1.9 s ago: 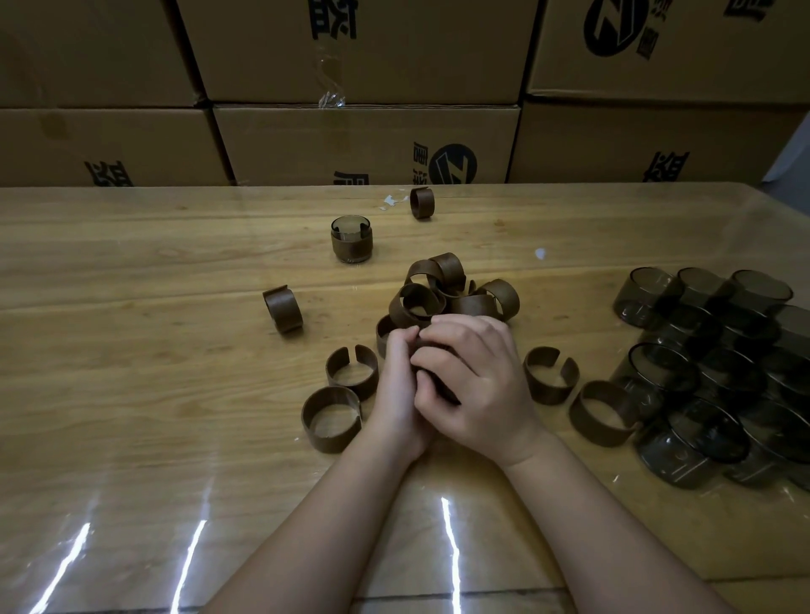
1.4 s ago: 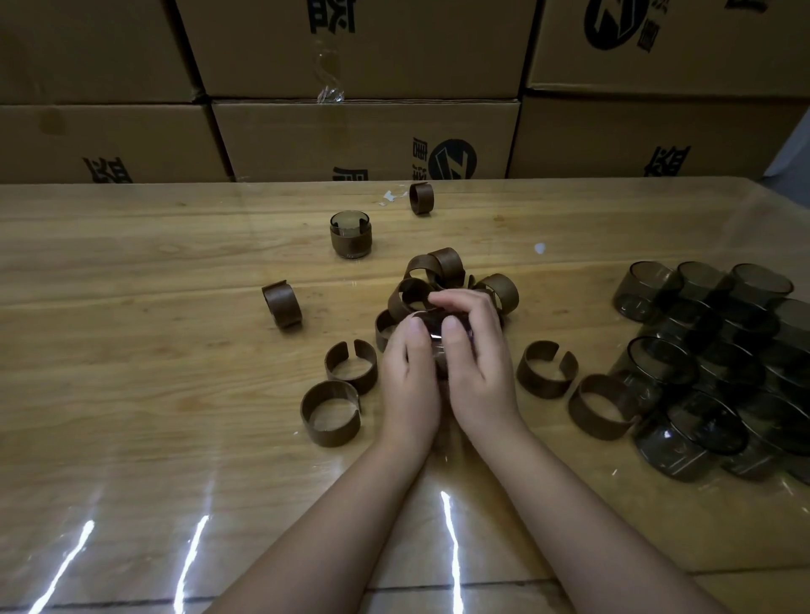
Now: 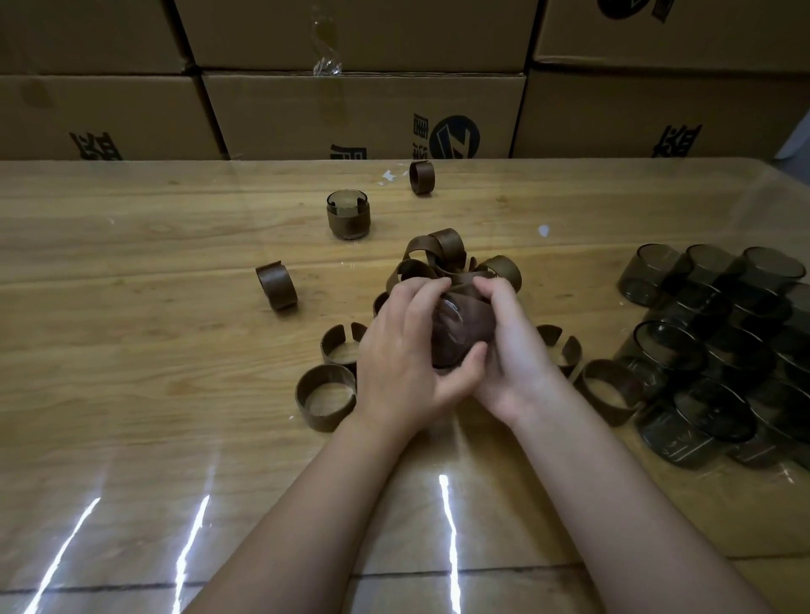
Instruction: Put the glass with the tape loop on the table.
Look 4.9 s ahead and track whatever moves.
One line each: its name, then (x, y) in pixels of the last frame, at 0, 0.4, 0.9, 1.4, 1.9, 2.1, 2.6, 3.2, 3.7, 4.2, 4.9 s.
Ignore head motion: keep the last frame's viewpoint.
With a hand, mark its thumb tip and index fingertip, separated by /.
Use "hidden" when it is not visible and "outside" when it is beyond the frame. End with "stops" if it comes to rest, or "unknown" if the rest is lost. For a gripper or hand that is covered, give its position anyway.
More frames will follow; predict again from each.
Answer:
smoky glass cup: (458, 329) (424, 309) (407, 266) (403, 248) (388, 205) (390, 219) (381, 198) (424, 202) (428, 192) (430, 226) (404, 224)
brown tape loop: (421, 177) (421, 177) (421, 177) (421, 177) (421, 177) (420, 175) (426, 164) (475, 141) (460, 175) (443, 211) (421, 222)
left hand: (477, 339)/(445, 278) (400, 277)/(431, 266) (382, 254)/(427, 241) (376, 230)/(407, 223) (375, 187)/(394, 203) (379, 196)/(395, 210) (367, 184)/(401, 205) (420, 187)/(434, 187) (403, 155)/(428, 166) (440, 183)/(426, 198) (407, 203)/(387, 196)
right hand: (470, 277)/(427, 296) (428, 296)/(424, 236) (444, 295)/(442, 227) (399, 196)/(384, 201) (425, 192)/(422, 171) (420, 191)/(410, 172) (410, 177)/(409, 181) (500, 108)/(499, 24) (468, 120)/(440, 132) (433, 173)/(414, 166) (450, 180)/(418, 177)

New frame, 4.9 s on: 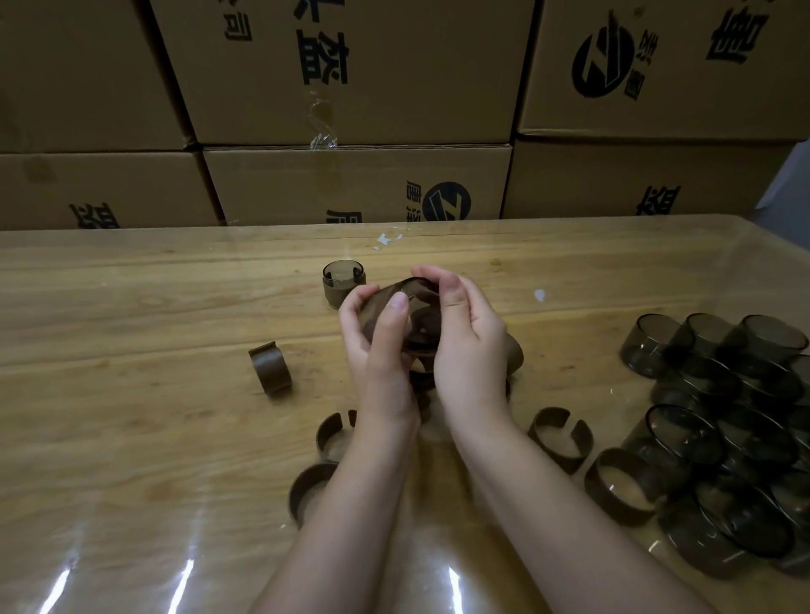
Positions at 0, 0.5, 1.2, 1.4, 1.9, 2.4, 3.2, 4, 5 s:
smoky glass cup: (402, 317) (422, 304) (439, 297) (452, 297) (437, 314) (447, 293) (428, 287) (430, 291) (439, 322)
brown tape loop: (420, 314) (422, 307) (438, 301) (452, 303) (437, 314) (447, 290) (427, 289) (429, 291) (442, 327)
left hand: (406, 301)/(385, 286) (388, 274)/(425, 269) (405, 267)/(464, 276) (415, 274)/(469, 281) (419, 272)/(432, 281) (441, 292)/(439, 275) (414, 254)/(440, 253) (413, 260)/(436, 262) (432, 316)/(410, 287)
right hand: (449, 274)/(416, 269) (447, 254)/(411, 272) (467, 240)/(425, 269) (472, 247)/(434, 275) (449, 252)/(429, 247) (475, 273)/(433, 248) (445, 260)/(423, 253) (448, 264)/(427, 260) (451, 305)/(451, 293)

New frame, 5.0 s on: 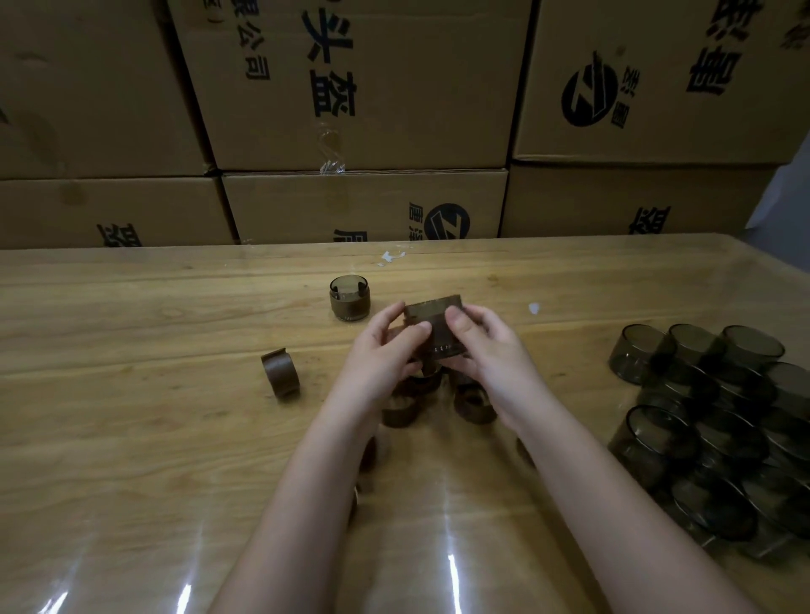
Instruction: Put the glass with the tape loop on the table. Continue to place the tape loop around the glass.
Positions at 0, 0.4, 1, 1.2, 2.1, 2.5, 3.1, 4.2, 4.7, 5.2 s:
smoky glass cup: (434, 328) (428, 345) (403, 278) (393, 288) stops
brown tape loop: (437, 332) (430, 351) (404, 285) (394, 295) stops
smoky glass cup: (654, 444) (654, 444) (654, 444) (654, 444) (654, 444) (654, 444) (654, 444) (578, 379) (462, 374) (434, 381)
left hand: (428, 323)/(408, 297) (458, 350)/(430, 302) (425, 286)/(387, 255) (417, 295)/(380, 266) (388, 293)/(388, 286) (396, 276)/(392, 274) (469, 393)/(475, 430) (455, 407)/(464, 446) (438, 394)/(442, 365) (414, 375)/(438, 371)
right hand: (444, 312)/(446, 303) (460, 358)/(455, 321) (429, 398)/(411, 391) (426, 398)/(403, 393) (425, 401)/(405, 394) (423, 401)/(407, 396) (444, 409)/(430, 403) (538, 378)/(559, 414) (470, 416)/(455, 386) (448, 433)/(462, 368)

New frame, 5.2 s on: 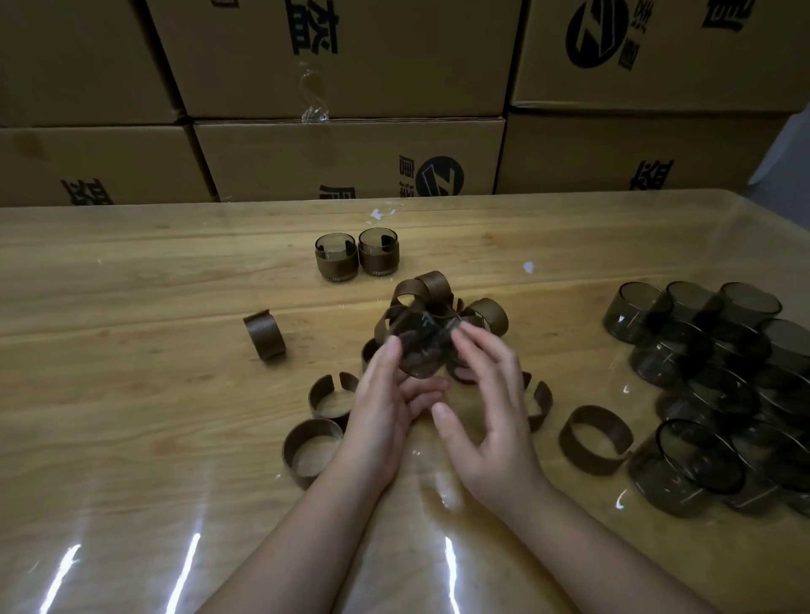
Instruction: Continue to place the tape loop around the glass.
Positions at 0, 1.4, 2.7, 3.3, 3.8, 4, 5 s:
smoky glass cup: (424, 342) (433, 355) (450, 355) (409, 338) (436, 361) (436, 368) (438, 371)
left hand: (403, 336)/(429, 332) (414, 354)/(423, 332) (448, 374)/(423, 330) (419, 358)/(377, 328) (445, 378)/(411, 331) (431, 376)/(408, 326) (430, 373)/(414, 319)
right hand: (439, 395)/(454, 327) (461, 376)/(465, 320) (483, 367)/(477, 317) (464, 376)/(451, 335) (473, 361)/(463, 315) (452, 367)/(443, 322) (436, 384)/(447, 343)

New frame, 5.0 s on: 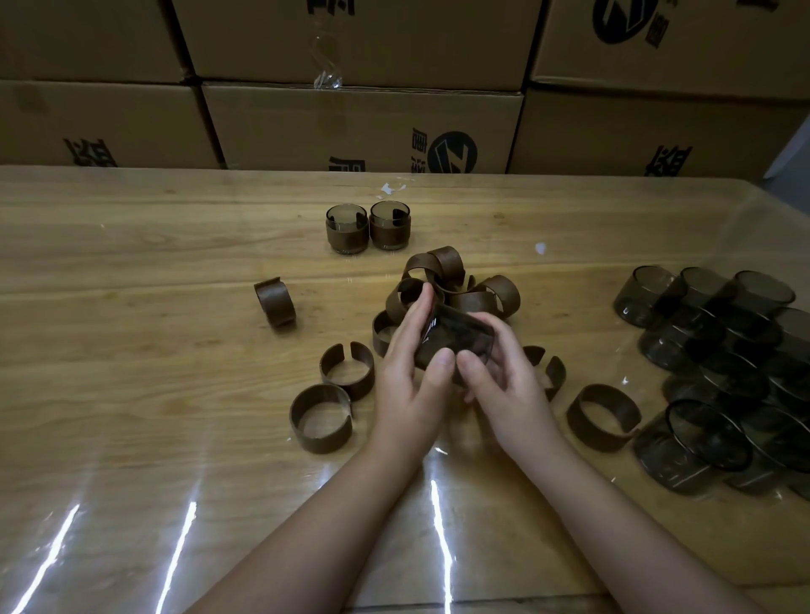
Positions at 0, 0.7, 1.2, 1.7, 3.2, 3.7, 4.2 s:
brown tape loop: (544, 372) (544, 372) (544, 372) (544, 372) hidden (542, 371) (567, 347)
left hand: (446, 342)/(429, 290) (467, 339)/(448, 278) (421, 301)/(437, 286) (441, 315)/(449, 303) (414, 319)/(464, 322) (447, 325)/(467, 313) (449, 332)/(432, 302)
right hand: (450, 354)/(463, 315) (487, 332)/(460, 317) (425, 361)/(451, 300) (468, 337)/(453, 310) (477, 338)/(476, 307) (564, 372)/(557, 363) (573, 348)/(567, 312)

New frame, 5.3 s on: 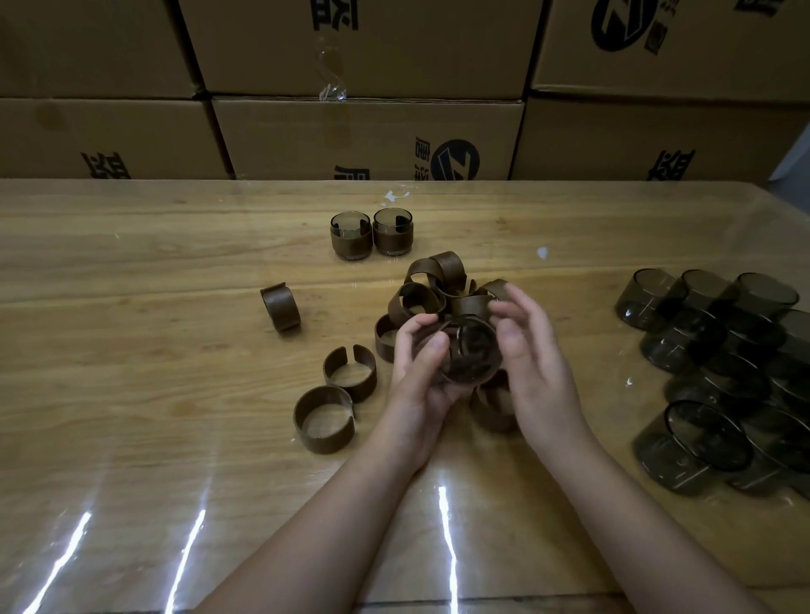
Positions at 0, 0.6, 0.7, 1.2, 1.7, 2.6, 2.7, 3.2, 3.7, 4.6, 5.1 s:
smoky glass cup: (456, 351) (450, 348) (451, 348) (448, 345) (444, 342) (454, 341) (452, 340) (455, 349) (462, 330) (471, 332) (467, 326)
brown tape loop: (487, 329) (473, 345) (473, 346) (471, 343) (444, 351) (454, 347) (452, 346) (454, 339) (464, 333) (471, 332) (467, 325)
left hand: (464, 339)/(448, 315) (445, 339)/(437, 315) (445, 340)/(437, 316) (453, 343)/(434, 314) (420, 321)/(464, 318) (437, 316)/(482, 318) (434, 315)/(482, 317) (453, 309)/(464, 313) (445, 316)/(438, 296) (444, 310)/(459, 288) (439, 309)/(437, 276)
right hand: (493, 326)/(493, 287) (494, 329)/(469, 307) (496, 330)/(471, 309) (504, 323)/(472, 314) (473, 317)/(466, 300) (485, 329)/(485, 279) (483, 329)/(489, 276) (458, 347)/(474, 277) (483, 324)/(478, 289) (494, 319)/(483, 296) (475, 340)/(490, 281)

